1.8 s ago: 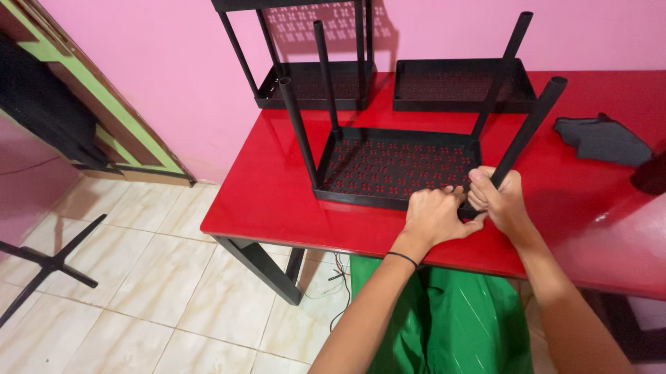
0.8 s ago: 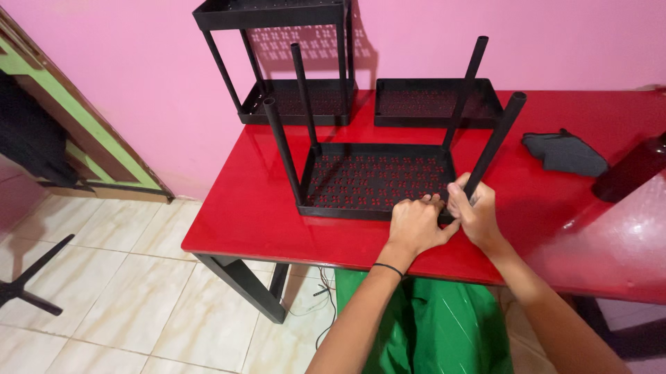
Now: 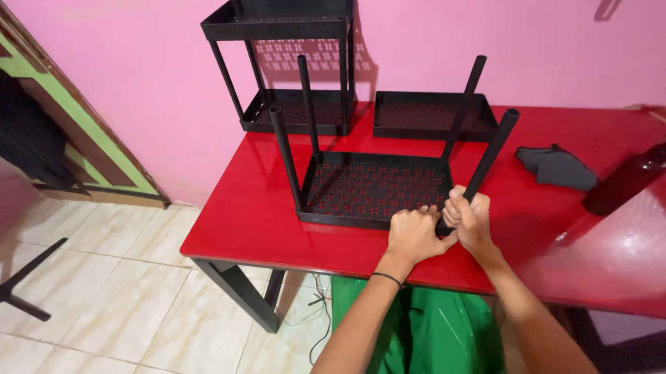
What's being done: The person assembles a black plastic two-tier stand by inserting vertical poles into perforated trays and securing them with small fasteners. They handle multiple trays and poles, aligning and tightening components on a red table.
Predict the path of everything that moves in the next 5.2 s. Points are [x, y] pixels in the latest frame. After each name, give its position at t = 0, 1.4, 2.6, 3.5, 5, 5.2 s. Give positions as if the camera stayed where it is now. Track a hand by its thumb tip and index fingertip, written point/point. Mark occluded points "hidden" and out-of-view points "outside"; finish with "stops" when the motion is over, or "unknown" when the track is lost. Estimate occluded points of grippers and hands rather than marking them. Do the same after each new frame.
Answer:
right hand: [452, 192]/[462, 209] [453, 190]/[455, 193] [453, 195]/[454, 202] [467, 189]/[463, 207] stops

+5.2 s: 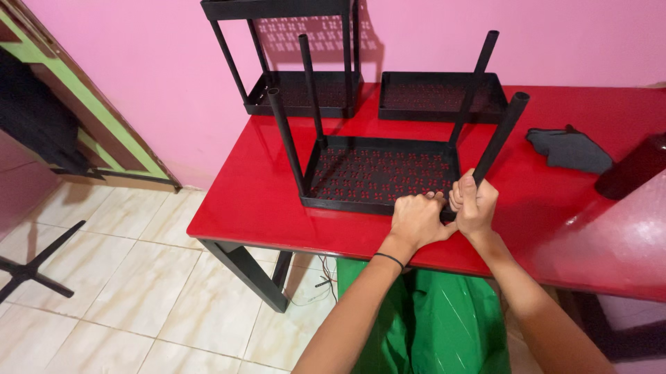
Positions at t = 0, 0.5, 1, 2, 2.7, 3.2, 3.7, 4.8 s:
black plastic pole: [488, 154] [487, 156] [570, 149] [448, 96] [426, 86] stops
right hand: [471, 177]/[465, 194] [470, 178]/[464, 195] [545, 166]/[512, 182] [481, 115]/[473, 104] [472, 135]/[470, 121] [439, 124]/[451, 112] [432, 119]/[443, 113] [460, 95]/[447, 97]

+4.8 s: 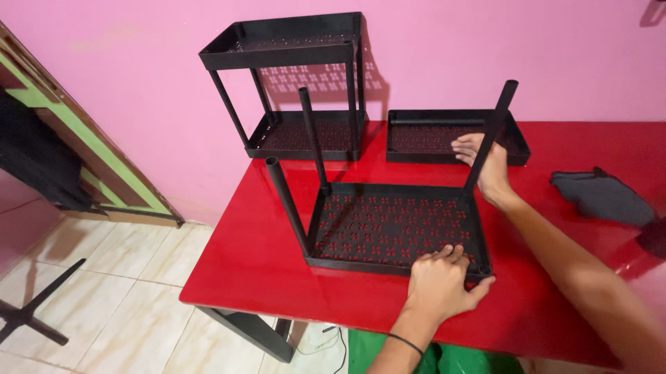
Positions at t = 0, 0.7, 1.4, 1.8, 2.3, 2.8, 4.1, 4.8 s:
black perforated tray with poles: [396, 229] [399, 232] [464, 231] [457, 229] [451, 229] [459, 235] stops
black plastic pole: [290, 210] [290, 210] [376, 216] [373, 216] [382, 212] [392, 206] [394, 204] [394, 201]
left hand: [491, 282]/[463, 263] [495, 291]/[479, 261] [396, 274]/[386, 256] [390, 274]/[387, 252] [399, 283]/[377, 243] [398, 281]/[379, 258] [394, 277]/[385, 245] [389, 273]/[384, 243]
right hand: [478, 138]/[463, 139] [480, 234]/[490, 209] [551, 209]/[559, 209] [536, 214]/[540, 218] [508, 228]/[513, 230] [380, 238]/[371, 219] [367, 225]/[376, 251] [371, 228]/[374, 243]

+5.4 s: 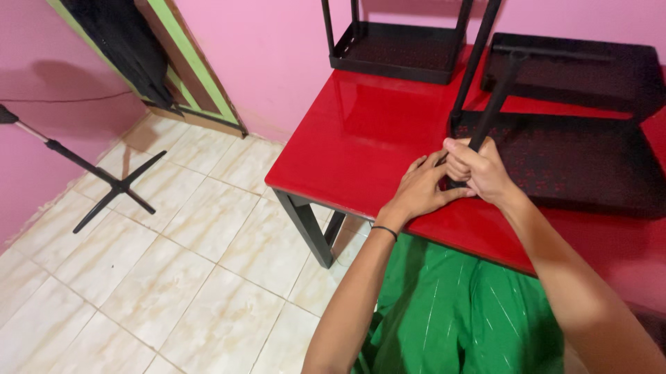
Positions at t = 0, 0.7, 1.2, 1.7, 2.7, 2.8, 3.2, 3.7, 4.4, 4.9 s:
left hand: [469, 195]/[462, 165] [459, 194]/[460, 162] [462, 194]/[459, 164] [462, 194]/[459, 167] [466, 194]/[456, 164] [468, 197]/[454, 162] [465, 196]/[457, 163] [465, 196]/[454, 166] [455, 194]/[457, 166] [465, 197]/[456, 169]
right hand: [451, 140]/[469, 162] [455, 145]/[457, 164] [451, 141]/[458, 166] [452, 140]/[459, 166] [453, 146]/[455, 161] [455, 143]/[453, 152] [455, 145]/[452, 166] [455, 144]/[450, 164] [446, 136]/[450, 166] [446, 142]/[463, 168]

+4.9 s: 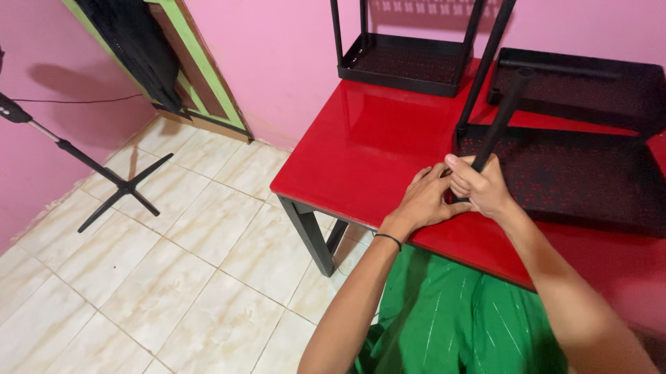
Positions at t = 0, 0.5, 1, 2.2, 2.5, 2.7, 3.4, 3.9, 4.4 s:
black perforated tray with poles: [562, 179] [565, 179] [560, 174] [547, 174] [548, 177] [548, 176] [547, 175] [547, 181] [547, 183]
left hand: [471, 212]/[463, 183] [473, 209]/[466, 165] [461, 207]/[465, 173] [464, 205]/[466, 171] [471, 209]/[463, 180] [472, 207]/[455, 192] [463, 208]/[457, 186] [464, 209]/[451, 187] [464, 210]/[460, 187]
right hand: [454, 157]/[470, 182] [468, 162]/[461, 173] [454, 153]/[456, 181] [458, 154]/[456, 181] [453, 161]/[461, 187] [452, 163]/[458, 187] [448, 161]/[456, 183] [457, 163]/[455, 170] [448, 157]/[461, 183]

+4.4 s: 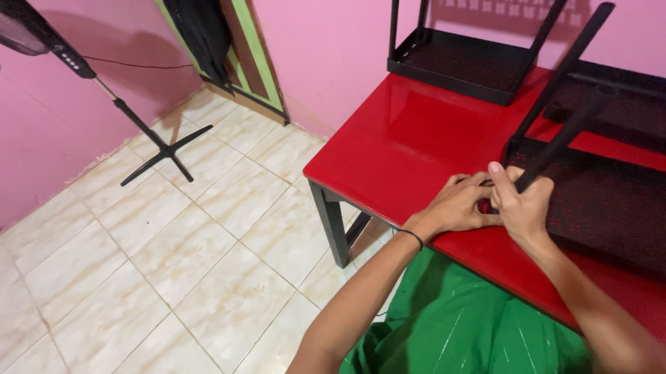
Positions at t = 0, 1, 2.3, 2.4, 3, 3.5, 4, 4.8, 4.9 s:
black perforated tray with poles: [604, 210] [633, 215] [632, 215] [636, 216] [635, 216] [618, 221] [623, 209] [617, 207] [624, 208]
left hand: [502, 225]/[501, 200] [508, 224]/[511, 189] [509, 226]/[502, 208] [512, 228]/[505, 207] [513, 228]/[510, 197] [510, 227]/[515, 193] [510, 232]/[508, 202] [508, 221]/[502, 194] [509, 221]/[507, 193]
right hand: [495, 166]/[505, 196] [516, 171]/[510, 188] [509, 170]/[512, 198] [508, 170]/[512, 200] [509, 175]/[517, 199] [516, 175]/[513, 185] [517, 180]/[510, 189] [513, 171]/[506, 182] [513, 171]/[509, 183]

